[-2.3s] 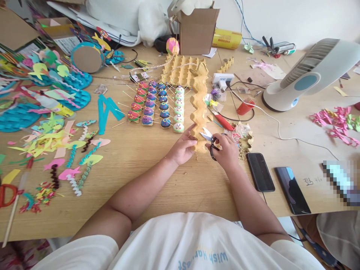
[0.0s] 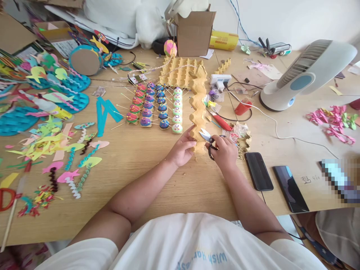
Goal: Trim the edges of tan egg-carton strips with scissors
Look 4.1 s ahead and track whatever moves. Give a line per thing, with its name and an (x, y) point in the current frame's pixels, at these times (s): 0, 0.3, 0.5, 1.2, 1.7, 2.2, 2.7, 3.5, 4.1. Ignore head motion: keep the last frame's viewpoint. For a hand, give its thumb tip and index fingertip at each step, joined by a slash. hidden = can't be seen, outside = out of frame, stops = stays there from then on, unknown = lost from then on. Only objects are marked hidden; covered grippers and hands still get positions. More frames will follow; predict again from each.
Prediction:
tan egg-carton strip: (199, 112) (200, 112) (200, 113) (202, 125) (197, 124) (200, 125) (202, 127) (202, 127) (201, 124)
left hand: (197, 143)/(195, 121) (197, 143)/(195, 121) (197, 143)/(195, 122) (198, 139)/(202, 132) (188, 134)/(194, 128) (188, 132)/(195, 131) (189, 132)/(194, 131) stops

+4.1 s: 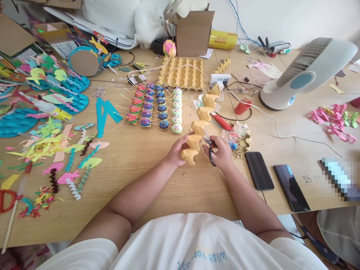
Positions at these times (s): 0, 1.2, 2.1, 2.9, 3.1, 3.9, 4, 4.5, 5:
tan egg-carton strip: (200, 124) (201, 123) (205, 123) (219, 130) (220, 132) (218, 133) (218, 133) (216, 133) (200, 145)
black-handled scissors: (210, 146) (211, 142) (218, 143) (230, 138) (233, 138) (231, 139) (231, 139) (231, 138) (217, 142)
left hand: (190, 134)/(196, 130) (190, 137)/(197, 131) (196, 142)/(199, 131) (209, 161)/(207, 141) (204, 151)/(209, 140) (201, 142)/(206, 142) (202, 143)/(206, 141) (207, 163)/(211, 139) (194, 136)/(203, 134)
right hand: (204, 145)/(208, 142) (203, 143)/(208, 141) (208, 140)/(213, 138) (221, 136)/(225, 136) (224, 135)/(227, 137) (222, 134)/(225, 134) (222, 134)/(225, 133) (220, 136)/(223, 132) (206, 144)/(209, 137)

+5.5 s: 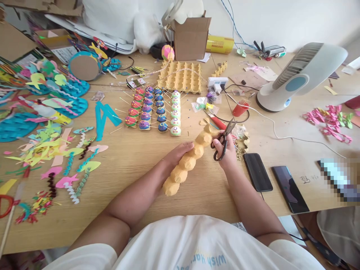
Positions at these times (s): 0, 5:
black-handled scissors: (223, 138) (206, 152)
right hand: (212, 140)/(217, 133) (198, 150)/(203, 154)

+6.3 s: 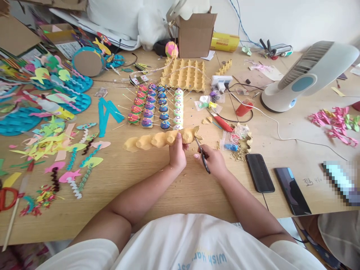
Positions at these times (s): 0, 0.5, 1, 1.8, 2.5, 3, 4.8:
tan egg-carton strip: (161, 140) (161, 147) (162, 149) (162, 151) (160, 143) (157, 144) hidden
left hand: (177, 132)/(185, 140) (186, 138)/(189, 147) (188, 140)/(191, 150) (188, 141)/(191, 150) (186, 136)/(186, 143) (184, 136)/(184, 140) unknown

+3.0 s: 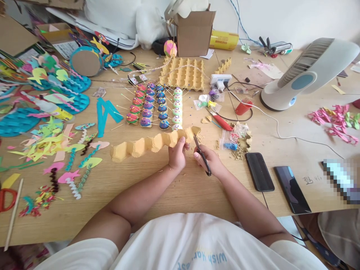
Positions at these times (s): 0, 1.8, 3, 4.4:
tan egg-carton strip: (156, 143) hidden (161, 154) (156, 149)

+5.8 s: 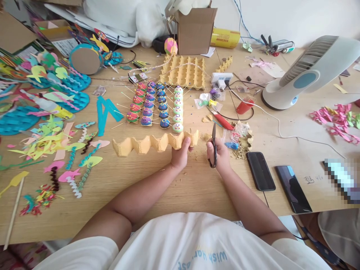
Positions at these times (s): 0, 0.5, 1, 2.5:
black-handled scissors: (214, 146) (202, 151) stops
right hand: (206, 142)/(207, 147) (193, 156)/(197, 146) (194, 154)/(197, 145) (196, 150)/(198, 149)

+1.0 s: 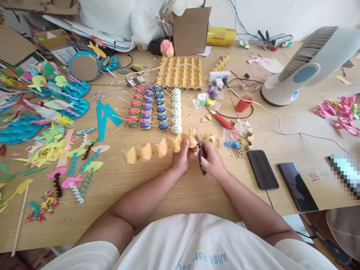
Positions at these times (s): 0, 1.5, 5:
black-handled scissors: (201, 151) (201, 150) (217, 141)
right hand: (194, 155)/(196, 146) (195, 151)/(197, 150) (205, 147)/(211, 140)

